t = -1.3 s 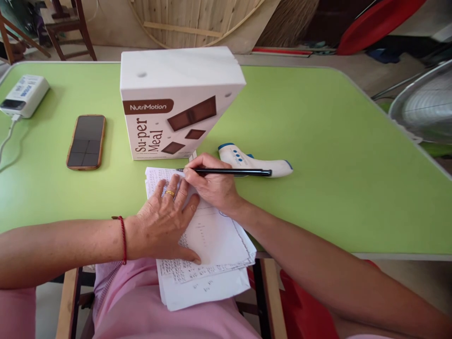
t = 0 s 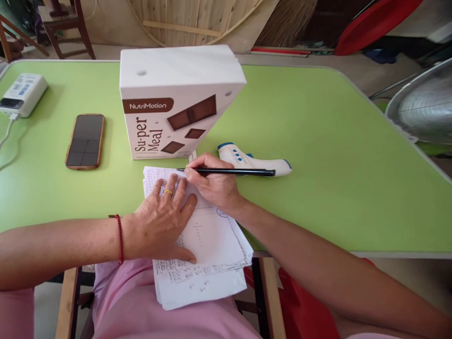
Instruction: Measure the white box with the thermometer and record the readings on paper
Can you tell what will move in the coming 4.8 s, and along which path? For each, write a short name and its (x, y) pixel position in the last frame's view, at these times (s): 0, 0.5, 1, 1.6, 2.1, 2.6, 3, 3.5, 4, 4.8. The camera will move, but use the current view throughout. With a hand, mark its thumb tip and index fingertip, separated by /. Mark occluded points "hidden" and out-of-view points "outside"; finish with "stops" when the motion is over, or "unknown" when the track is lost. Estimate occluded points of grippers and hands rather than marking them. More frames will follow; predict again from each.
black pen: (227, 171) (229, 171) (235, 172) (240, 171) (237, 170) (236, 171) (237, 171) (239, 170) (258, 172) (214, 199)
left hand: (193, 259)/(190, 195) (193, 259)/(191, 195) (194, 259)/(193, 196) (195, 259)/(193, 196) (195, 260)/(193, 196) (195, 258)/(193, 196) (194, 258)/(192, 197) (194, 258)/(193, 197) (195, 259)/(195, 195) (188, 245)/(189, 191)
right hand: (188, 168)/(189, 173) (188, 167)/(190, 173) (189, 167)/(191, 172) (191, 167)/(194, 174) (189, 166)/(191, 173) (189, 167)/(191, 174) (190, 167)/(192, 173) (190, 167)/(192, 173) (203, 160)/(203, 166) (195, 207)/(190, 189)

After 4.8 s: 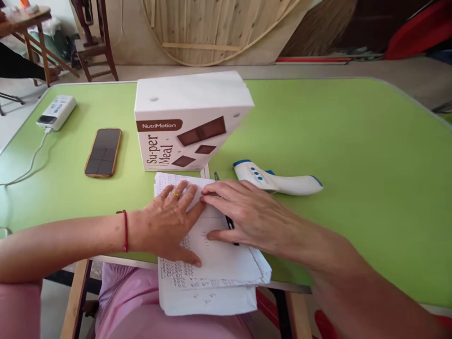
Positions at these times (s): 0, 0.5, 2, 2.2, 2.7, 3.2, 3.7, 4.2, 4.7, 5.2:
white NutriMotion box: (188, 122) (189, 124) (188, 143) (192, 141) (185, 141) (187, 139) (186, 140) (185, 139) (187, 143) (178, 127)
white and blue infrared thermometer: (275, 182) (275, 182) (267, 186) (233, 180) (223, 173) (224, 173) (223, 172) (226, 172) (268, 163) (259, 170)
left hand: (196, 260)/(201, 203) (169, 158)/(160, 131) (170, 170)/(162, 150) (170, 171)/(161, 156) (170, 170)/(162, 151) (170, 171)/(162, 151) (170, 170)/(161, 151) (170, 178)/(161, 154) (165, 185)/(162, 162) (166, 173)/(157, 144)
right hand: (207, 220)/(202, 202) (205, 224)/(200, 203) (224, 213)/(230, 186) (193, 208)/(208, 197) (187, 196)/(204, 202) (185, 196)/(201, 195) (184, 195)/(195, 192) (185, 197)/(195, 193) (268, 174)/(259, 155) (266, 176)/(246, 159)

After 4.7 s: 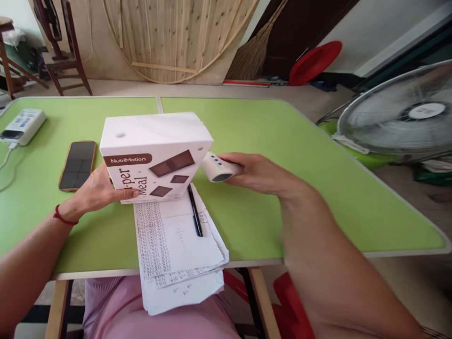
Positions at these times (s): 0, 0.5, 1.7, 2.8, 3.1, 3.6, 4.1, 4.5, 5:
white NutriMotion box: (155, 156) (147, 143) (153, 135) stops
black pen: (195, 210) (195, 210) (208, 174) (206, 191) (206, 191) (208, 191) (207, 190) (208, 190) (211, 188)
left hand: (140, 195)/(137, 174) (139, 184)/(131, 159) (173, 243)/(159, 204) (176, 247)/(165, 200) stops
right hand: (221, 177)/(213, 162) (221, 179)/(205, 166) (173, 184)/(173, 182) (173, 185)/(176, 191) (173, 186)/(176, 190) (174, 185)/(177, 190) (174, 186)/(176, 190) (176, 185)/(177, 190) (178, 184)/(179, 189)

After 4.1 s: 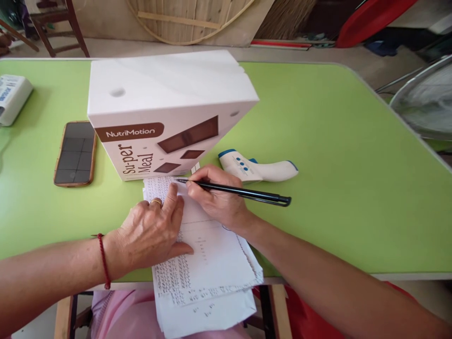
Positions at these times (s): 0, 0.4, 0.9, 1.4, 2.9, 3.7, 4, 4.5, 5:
white NutriMotion box: (169, 115) (169, 115) (169, 115) (169, 115) (169, 115) (169, 115) (169, 115) (169, 115) (154, 120)
black pen: (234, 190) (235, 190) (241, 189) (239, 191) (238, 190) (239, 190) (264, 216) (223, 208) (215, 207)
left hand: (185, 248)/(176, 198) (186, 248)/(176, 198) (185, 248)/(175, 199) (186, 248)/(175, 198) (185, 246)/(175, 201) (184, 247)/(174, 200) (186, 247)/(173, 201) (180, 229)/(173, 209) (142, 172)/(125, 130)
right hand: (190, 182)/(193, 187) (192, 180)/(194, 188) (195, 180)/(196, 187) (193, 180)/(195, 187) (192, 179)/(196, 186) (191, 180)/(196, 186) (213, 183)/(203, 188) (224, 183)/(205, 180) (196, 213)/(195, 193)

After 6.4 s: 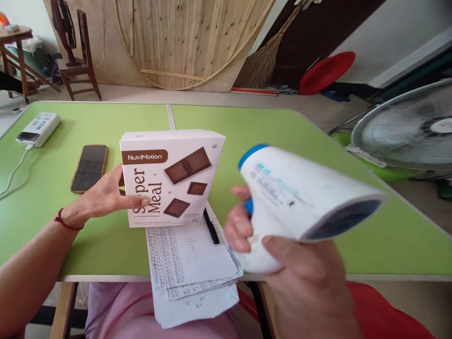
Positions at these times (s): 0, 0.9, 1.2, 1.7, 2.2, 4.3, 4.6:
white NutriMotion box: (171, 179) (174, 179) (174, 178) (172, 179) (167, 177) (169, 141) (169, 141)
white and blue infrared thermometer: (293, 202) (209, 207) (210, 207) (206, 205) (205, 204) (235, 189) (235, 189)
black pen: (210, 224) hidden hidden hidden hidden (219, 192) (253, 225)
left hand: (154, 204)/(152, 177) (152, 208)/(151, 177) (152, 208)/(150, 176) (155, 207)/(154, 180) (155, 203)/(153, 181) (164, 199)/(152, 189) (180, 241)/(168, 213)
right hand: (249, 232)/(238, 195) (181, 230)/(183, 225) (180, 231)/(183, 226) (172, 225)/(180, 218) (172, 226)/(185, 226) (218, 209)/(205, 180) (209, 217)/(215, 207)

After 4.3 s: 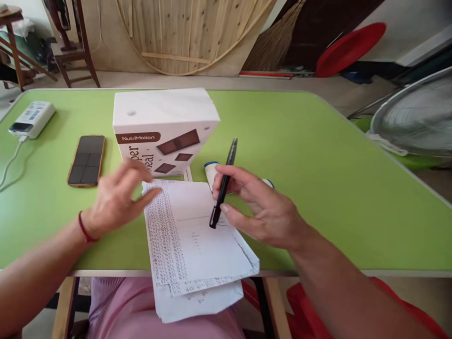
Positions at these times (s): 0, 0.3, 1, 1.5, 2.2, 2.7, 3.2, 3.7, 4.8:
black pen: (224, 185) (263, 221) (220, 194) (217, 195) (218, 193) (218, 195) (220, 193) (219, 194) (224, 193)
left hand: (162, 193)/(150, 182) (180, 234)/(167, 206) (175, 229)/(171, 205) (175, 229)/(170, 206) stops
right hand: (221, 203)/(208, 171) (211, 211)/(219, 200) (185, 188)/(183, 190) (183, 189)/(181, 190) (185, 188)/(183, 190) (185, 188)/(184, 191) (187, 187)/(186, 188) (186, 188)/(186, 190) (190, 186)/(189, 190)

